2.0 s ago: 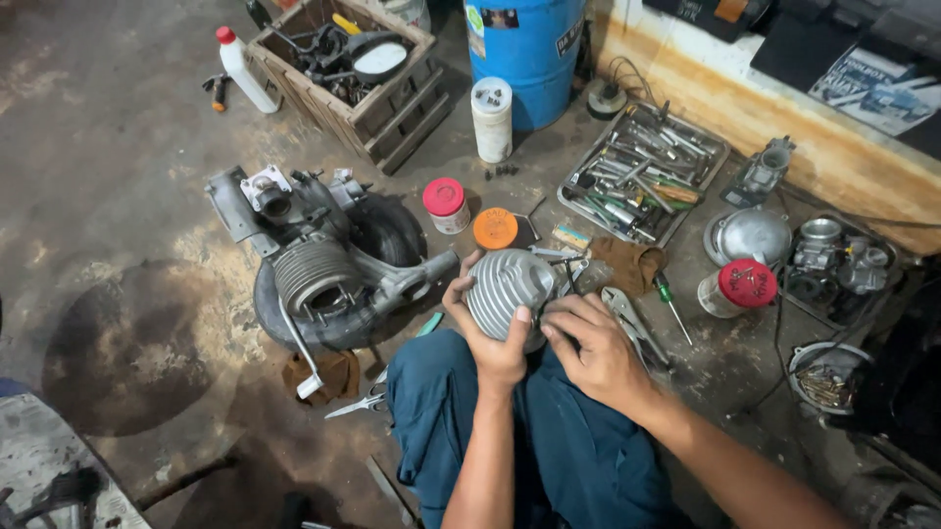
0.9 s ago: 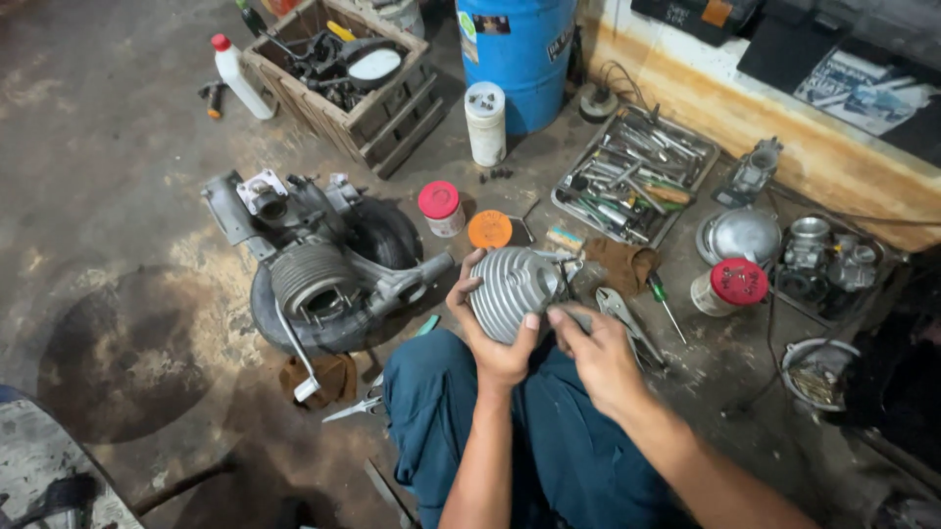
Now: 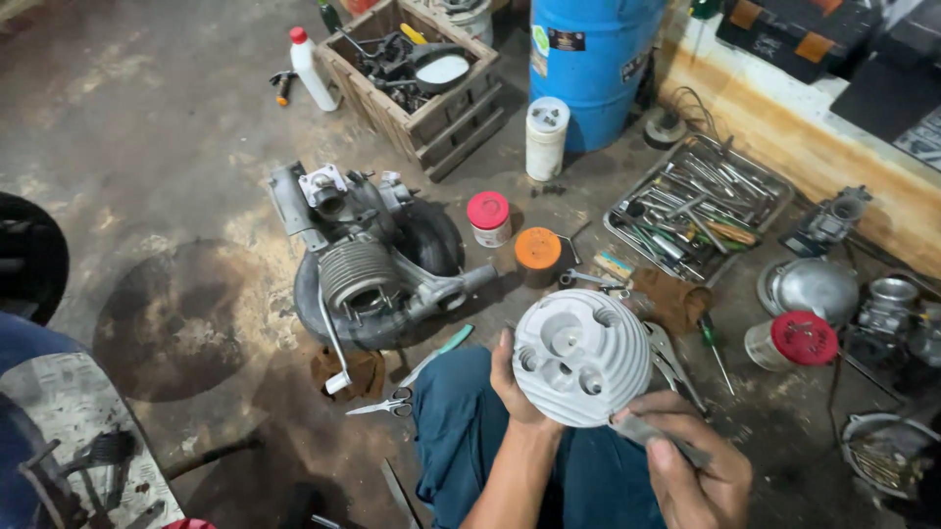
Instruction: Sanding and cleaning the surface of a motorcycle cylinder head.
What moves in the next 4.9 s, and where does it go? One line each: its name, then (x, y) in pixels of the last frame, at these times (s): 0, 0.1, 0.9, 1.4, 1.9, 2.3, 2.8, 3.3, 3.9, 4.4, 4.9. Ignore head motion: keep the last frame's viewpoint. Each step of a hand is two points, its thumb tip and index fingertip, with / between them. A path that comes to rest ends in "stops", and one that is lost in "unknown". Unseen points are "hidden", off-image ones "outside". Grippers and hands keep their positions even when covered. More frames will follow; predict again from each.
silver finned cylinder head: (581, 357) (579, 356) (551, 344) (561, 345) (564, 347) (578, 322) (536, 310) (560, 319) (543, 323) stops
folded gray sandpaper: (654, 438) (655, 435) (633, 405) (631, 409) (615, 425) (659, 373) (566, 362) (570, 374) (559, 357) stops
left hand: (510, 347)/(538, 302) (510, 349)/(535, 304) (489, 339)/(514, 292) (492, 328)/(538, 300) (490, 327)/(556, 298) (519, 338)/(543, 289) (479, 319)/(505, 294) (518, 326)/(517, 296) (490, 325)/(502, 309) (492, 328)/(503, 312) (494, 330)/(505, 318)
right hand: (655, 451)/(633, 433) (655, 446)/(633, 429) (622, 415)/(619, 401) (616, 421)/(612, 405) (601, 436)/(598, 415) (646, 377)/(641, 363) (554, 373)/(552, 364) (557, 368)/(565, 360) (554, 365)/(554, 357) (557, 363)/(555, 362) (558, 365)/(557, 366)

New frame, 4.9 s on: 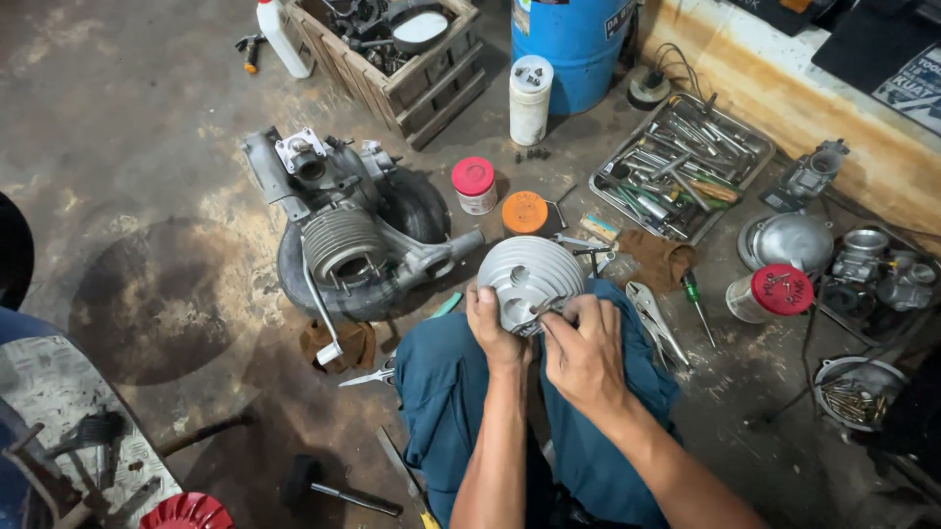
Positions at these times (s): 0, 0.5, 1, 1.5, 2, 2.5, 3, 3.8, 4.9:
silver finned cylinder head: (531, 284) (530, 283) (533, 287) (535, 294) (535, 294) (527, 291) (523, 289) (508, 290) (514, 292)
folded gray sandpaper: (545, 317) (543, 320) (545, 324) (549, 329) (546, 332) (549, 348) (569, 367) (606, 352) (598, 336)
left hand: (477, 290)/(488, 278) (475, 289)/(491, 278) (477, 294)/(493, 279) (479, 305)/(494, 286) (476, 305)/(492, 287) (471, 303)/(496, 278) (465, 300)/(496, 271) (441, 299)/(477, 265) (454, 296)/(492, 266)
right hand: (542, 321)/(541, 322) (544, 327)/(539, 325) (550, 333)/(541, 331) (545, 331)/(543, 333) (546, 337)/(542, 337) (544, 362)/(539, 341) (562, 374)/(549, 326) (590, 363)/(586, 329) (588, 345)/(579, 316)

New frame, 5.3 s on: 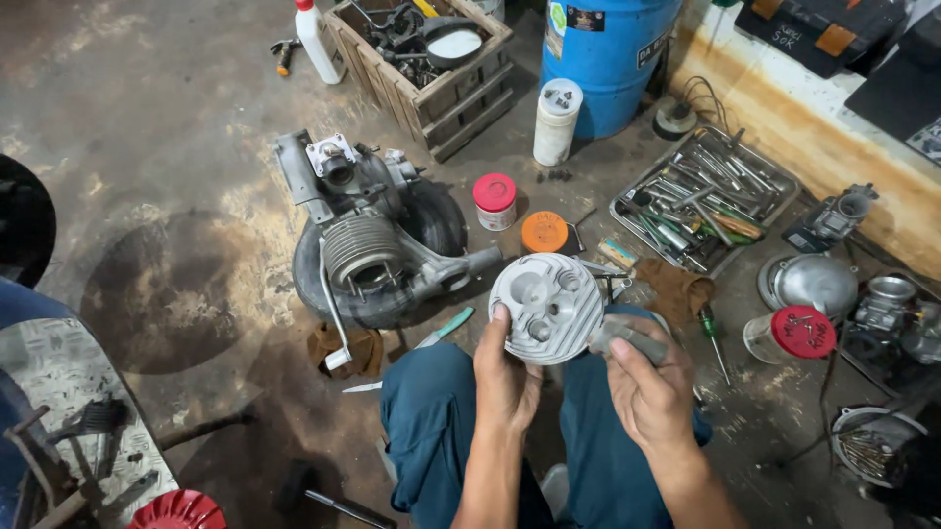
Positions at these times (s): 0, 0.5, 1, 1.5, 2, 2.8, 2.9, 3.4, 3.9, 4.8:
silver finned cylinder head: (545, 307) (531, 317) (529, 306) (525, 304) (522, 309) (534, 311) (537, 309) (536, 317) stops
folded gray sandpaper: (628, 341) (609, 368) (614, 333) (599, 336) (599, 338) (557, 341) stops
left hand: (498, 313)/(523, 296) (505, 300)/(504, 300) (486, 285)/(498, 286) (482, 282)/(506, 277) (474, 256)/(504, 261) (498, 265)/(529, 271) (502, 262)/(535, 268) (527, 274)/(525, 256) (526, 277)/(522, 266) (520, 277)/(516, 272)
right hand: (618, 348)/(613, 322) (593, 375)/(586, 352) (594, 329)/(592, 328) (585, 331)/(581, 332) (586, 332)/(576, 337) (551, 349)/(540, 336) (553, 345)/(546, 335) (556, 353)/(552, 342) stops

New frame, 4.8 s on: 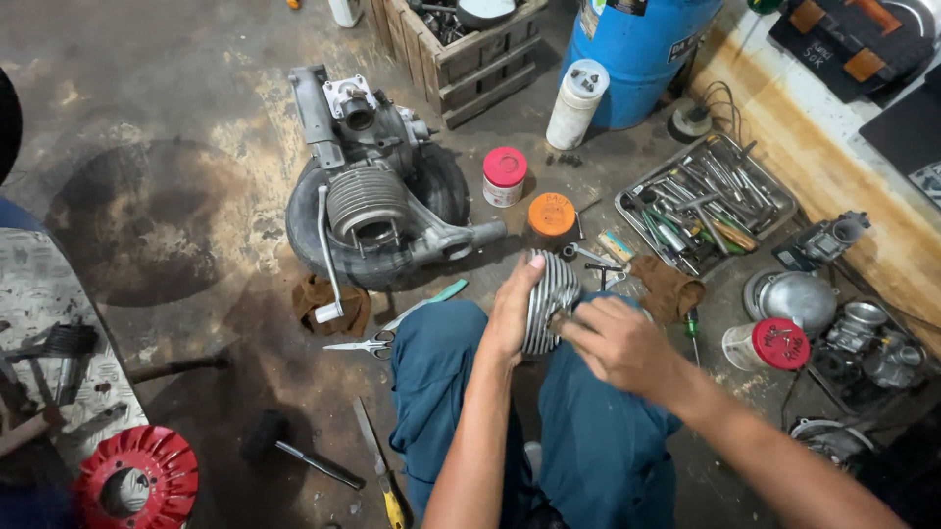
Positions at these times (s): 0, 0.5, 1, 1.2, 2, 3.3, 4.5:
folded gray sandpaper: (566, 322) (568, 326) (564, 322) (564, 322) (565, 319) (618, 361) (594, 349)
left hand: (540, 256)/(529, 252) (544, 251)/(536, 249) (545, 248)/(533, 247) (548, 251)/(535, 248) (548, 252)/(535, 250) (519, 273)/(555, 271) (533, 273)/(536, 237)
right hand: (564, 336)/(562, 330) (573, 336)/(559, 317) (563, 330)/(560, 321) (558, 339)/(556, 333) (569, 328)/(559, 317) (607, 367)/(607, 316) (580, 372)/(560, 331)

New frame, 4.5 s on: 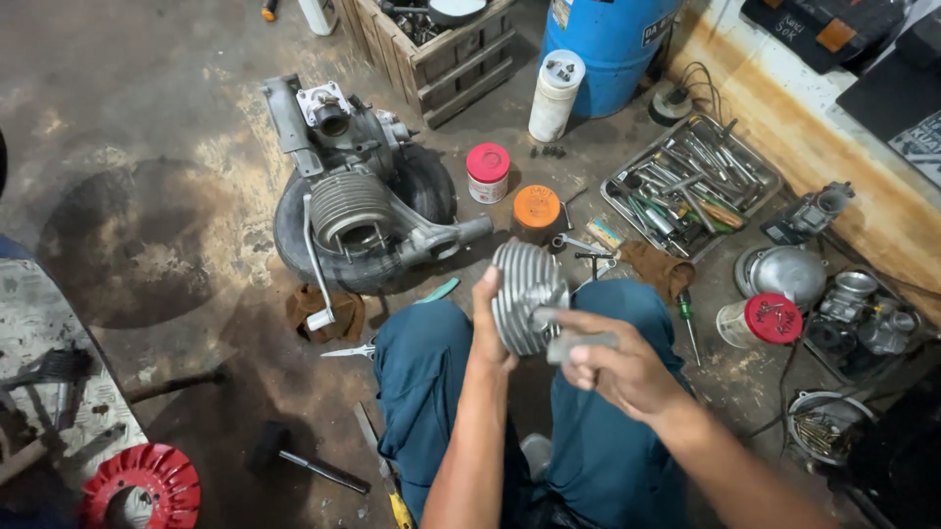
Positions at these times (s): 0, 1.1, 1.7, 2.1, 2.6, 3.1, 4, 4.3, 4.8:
silver finned cylinder head: (529, 298) (539, 314) (536, 300) (539, 308) (486, 295) (526, 304) (531, 309) (533, 306) (540, 315)
folded gray sandpaper: (581, 345) (631, 329) (635, 313) (667, 297) (694, 277) (616, 245) (606, 282) (598, 291) (607, 304)
left hand: (515, 273)/(518, 237) (432, 339)/(459, 307) (421, 248)/(466, 215) (417, 253)/(468, 219) (416, 287)/(463, 254) (503, 320)/(487, 233) (551, 352)/(493, 263) (550, 342)/(494, 262) (549, 357)/(500, 266)
right hand: (569, 369)/(547, 329) (637, 346)/(624, 317) (632, 325)/(616, 320) (662, 310)/(645, 293) (736, 288)/(670, 283) (625, 254)/(590, 238) (604, 294)/(606, 267) (596, 316)/(604, 272) (606, 324)/(614, 292)

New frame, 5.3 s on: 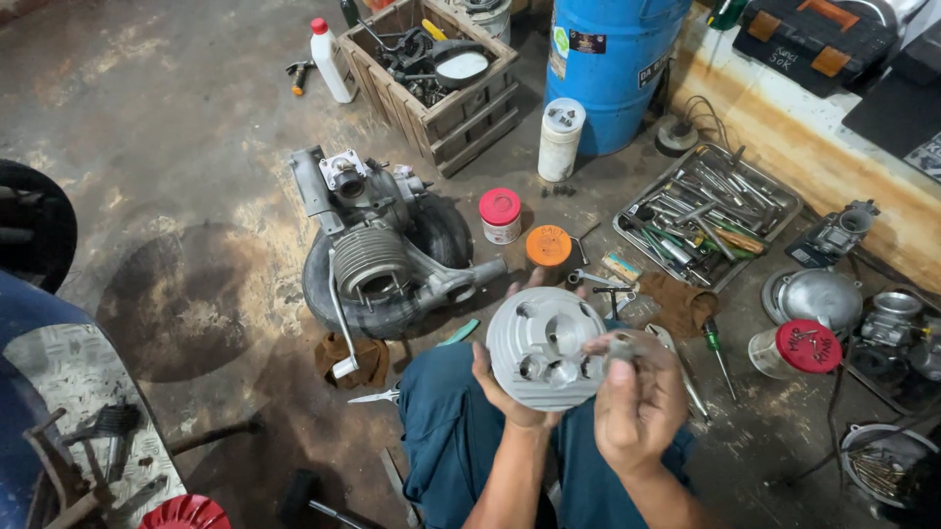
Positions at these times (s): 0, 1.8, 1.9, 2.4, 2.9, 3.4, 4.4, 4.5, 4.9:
folded gray sandpaper: (622, 351) (591, 385) (573, 381) (568, 371) (562, 375) (553, 381) (542, 382) (548, 383) (541, 368)
right hand: (617, 366)/(625, 338) (573, 384)/(581, 365) (559, 383)/(565, 365) (555, 380)/(549, 359) (544, 380)/(541, 357) (541, 395)/(535, 373) (526, 391)/(521, 368) (530, 394)/(526, 372) (521, 373)/(520, 353)

